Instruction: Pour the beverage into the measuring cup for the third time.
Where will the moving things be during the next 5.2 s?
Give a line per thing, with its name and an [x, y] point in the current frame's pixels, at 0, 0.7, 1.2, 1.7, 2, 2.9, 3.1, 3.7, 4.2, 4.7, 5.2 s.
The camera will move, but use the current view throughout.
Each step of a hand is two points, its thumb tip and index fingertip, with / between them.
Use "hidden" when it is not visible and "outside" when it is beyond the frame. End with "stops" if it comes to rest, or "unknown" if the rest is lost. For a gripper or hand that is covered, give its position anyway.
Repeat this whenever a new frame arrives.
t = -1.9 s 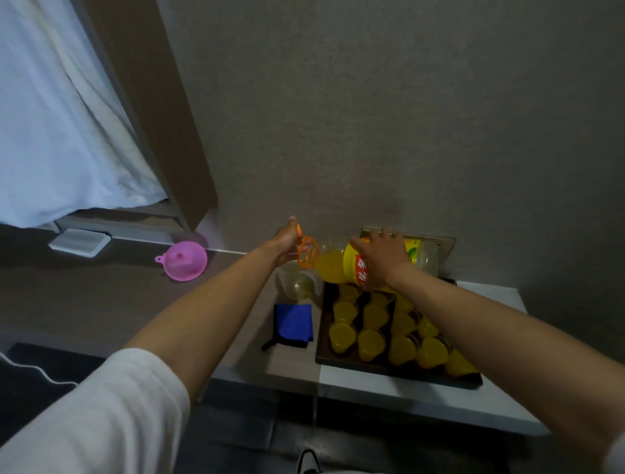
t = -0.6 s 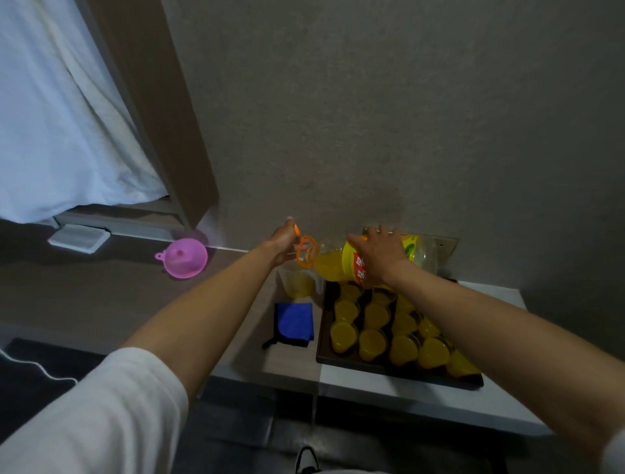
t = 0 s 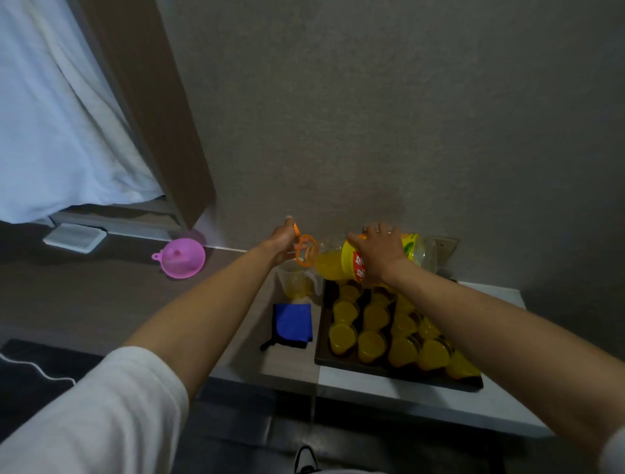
large orange juice bottle: [361, 260] [362, 257] [360, 256] [361, 257] [360, 257] [334, 250] [319, 255] [254, 269] [245, 272] [250, 279] [250, 282]
orange bottle cap: [295, 229] [294, 230] [292, 230] [294, 227] [292, 227] hidden hidden [240, 166] [242, 200] [245, 215] [235, 215]
left hand: [289, 218]/[301, 235] [288, 218]/[300, 235] [286, 219]/[299, 233] [288, 217]/[301, 234] [287, 216]/[300, 232] [306, 153]/[311, 172] [299, 147]/[301, 165] [240, 163]/[243, 177] [239, 199]/[239, 211] [246, 217]/[244, 217] [240, 217]/[236, 218]
right hand: [363, 286]/[350, 232] [365, 281]/[351, 231] [363, 277]/[348, 229] [363, 279]/[349, 228] [361, 281]/[348, 229] [316, 266]/[345, 228] [304, 269]/[331, 236] [242, 273]/[271, 245] [220, 258]/[253, 213] [226, 270]/[243, 232] [229, 277]/[245, 236]

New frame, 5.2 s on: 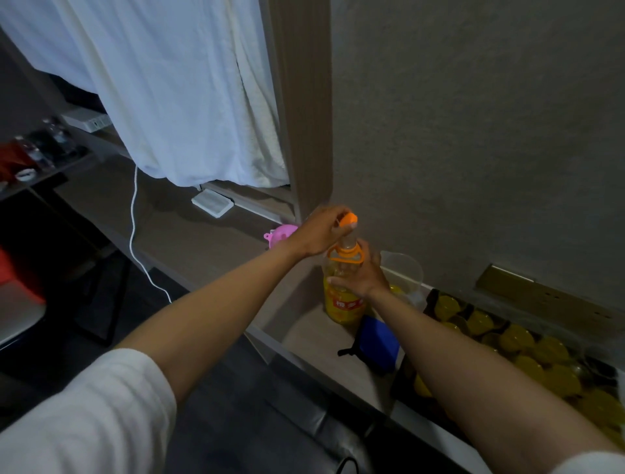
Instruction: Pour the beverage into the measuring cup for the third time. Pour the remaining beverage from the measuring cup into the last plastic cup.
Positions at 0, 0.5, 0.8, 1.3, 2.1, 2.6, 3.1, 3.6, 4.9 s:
large orange juice bottle: [346, 289] [346, 289] [345, 289] [346, 288] [343, 277] stops
orange bottle cap: [349, 220] [349, 238] [349, 238] [352, 238] [348, 227] [341, 230] stops
clear measuring cup: [401, 280] [401, 280] [401, 280] [401, 280] [401, 280] [401, 280] [402, 286] [403, 281] [535, 287]
left hand: [354, 225]/[349, 223] [350, 248]/[339, 242] [359, 240]/[335, 228] [350, 245]/[347, 234] [341, 234]/[345, 224] [386, 238]/[396, 220] [391, 288]/[386, 242] [401, 305]/[385, 250] [532, 304]/[510, 230]
right hand: [328, 279]/[352, 241] [329, 279]/[353, 241] [329, 279]/[351, 244] [330, 277]/[354, 241] [333, 274]/[366, 234] [380, 271]/[390, 255] [403, 299]/[421, 285] [398, 295]/[402, 302] [564, 286]/[554, 304]

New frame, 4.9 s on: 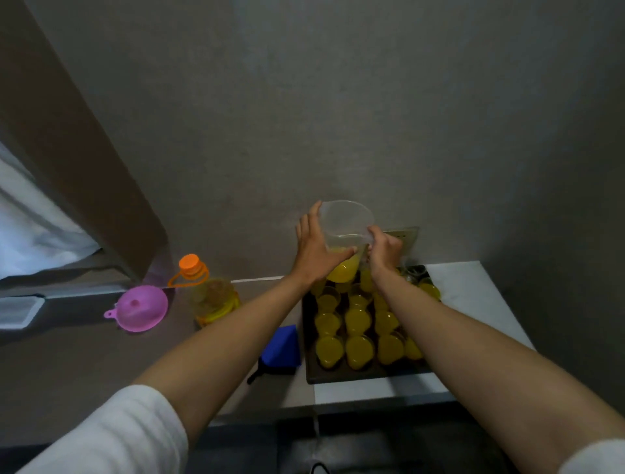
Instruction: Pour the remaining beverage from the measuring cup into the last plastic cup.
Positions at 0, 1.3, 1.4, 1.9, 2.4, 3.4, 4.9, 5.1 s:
clear measuring cup: [345, 239] [514, 210] [512, 212] [499, 225] [514, 226] [548, 229] [547, 224] [545, 223]
small clear plastic cup: [416, 274] [418, 265] [416, 269] [417, 271] [425, 247] [440, 249] stops
left hand: [356, 251]/[320, 204] [430, 271]/[411, 257] [425, 274]/[409, 259] [428, 274]/[415, 260] [435, 257]/[423, 237] [456, 262]/[439, 236] stops
right hand: [368, 228]/[367, 243] [494, 228]/[501, 240] [493, 232]/[503, 243] [487, 243]/[493, 256] [498, 233]/[505, 253] [498, 208]/[516, 224] [490, 203]/[507, 214] [489, 203]/[507, 214]

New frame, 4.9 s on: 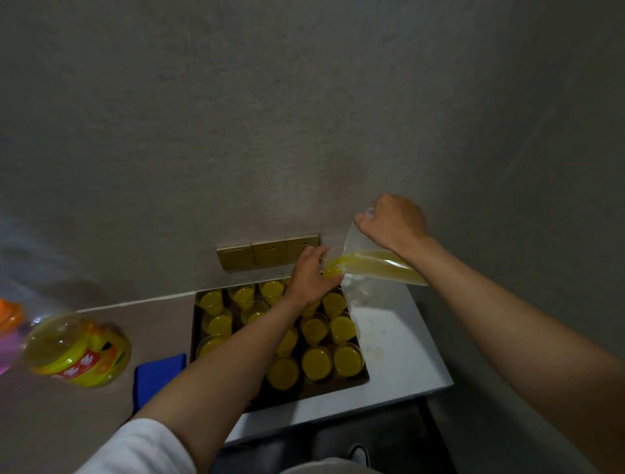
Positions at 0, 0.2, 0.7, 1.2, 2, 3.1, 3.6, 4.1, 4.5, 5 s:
clear measuring cup: [381, 256] [381, 255] [378, 251] [374, 249] [373, 250] [374, 245] [376, 247] [381, 251] [388, 255] [389, 260]
right hand: [364, 214]/[380, 227] [363, 213]/[380, 226] [361, 210]/[376, 222] [353, 211]/[369, 222] [341, 217]/[357, 225] [349, 211]/[367, 222] [372, 212]/[389, 230] [396, 221]/[405, 240] [406, 230]/[413, 250] [408, 235]/[413, 258]

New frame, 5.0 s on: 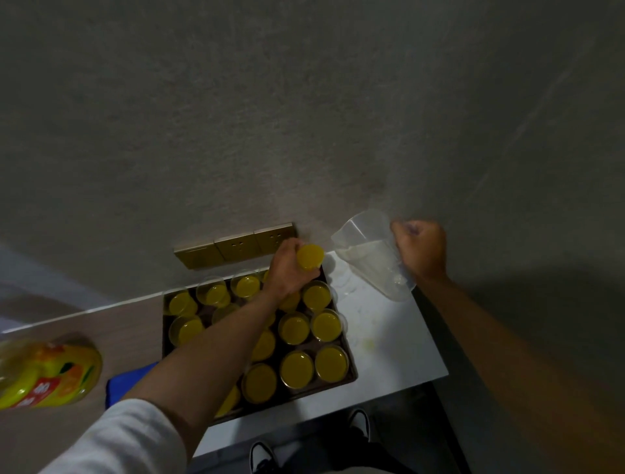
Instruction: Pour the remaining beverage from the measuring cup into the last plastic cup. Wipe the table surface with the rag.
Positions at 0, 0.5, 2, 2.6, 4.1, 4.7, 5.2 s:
clear measuring cup: [374, 254] [376, 256] [363, 257] [338, 252] [117, 305] [130, 315] [131, 311]
left hand: [317, 271]/[306, 250] [319, 270]/[306, 254] [320, 275]/[300, 252] [316, 274]/[306, 238] [88, 351]/[44, 309] [99, 352]/[66, 321] [104, 337]/[65, 313]
right hand: [395, 224]/[403, 249] [398, 230]/[404, 252] [387, 232]/[391, 255] [359, 230]/[366, 251] [98, 309]/[96, 287] [110, 324]/[117, 295] [105, 322]/[119, 290]

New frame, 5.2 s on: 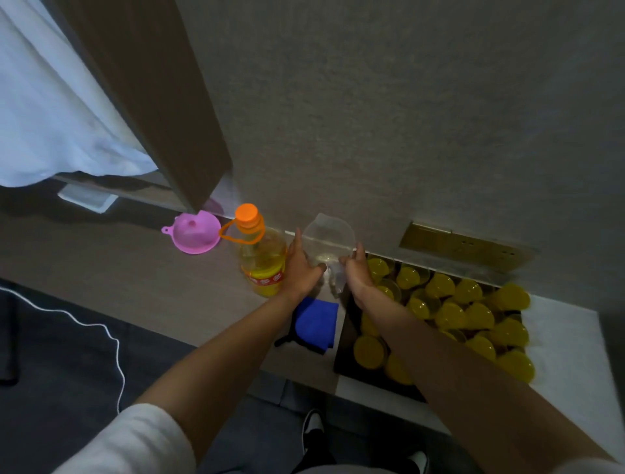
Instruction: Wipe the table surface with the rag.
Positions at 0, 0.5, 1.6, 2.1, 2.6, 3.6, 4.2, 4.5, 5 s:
dark tray of plastic cups: [436, 334] [436, 334] [436, 334] [436, 334] [436, 334] [436, 334] [437, 337] [440, 338] [449, 342]
left hand: [328, 266]/[304, 232] [345, 261]/[338, 238] [369, 292]/[365, 295] [355, 301]/[350, 305] [349, 306]/[345, 308] [349, 303]/[347, 312] [349, 304]/[349, 313] [350, 304]/[351, 312] [357, 305]/[359, 315]
right hand: [342, 256]/[355, 235] [365, 264]/[387, 247] [513, 324]/[512, 306] [557, 350]/[546, 335] [544, 364]/[534, 375] [522, 375]/[522, 375] [524, 364]/[539, 374] [526, 363]/[543, 375] [536, 367]/[554, 379]

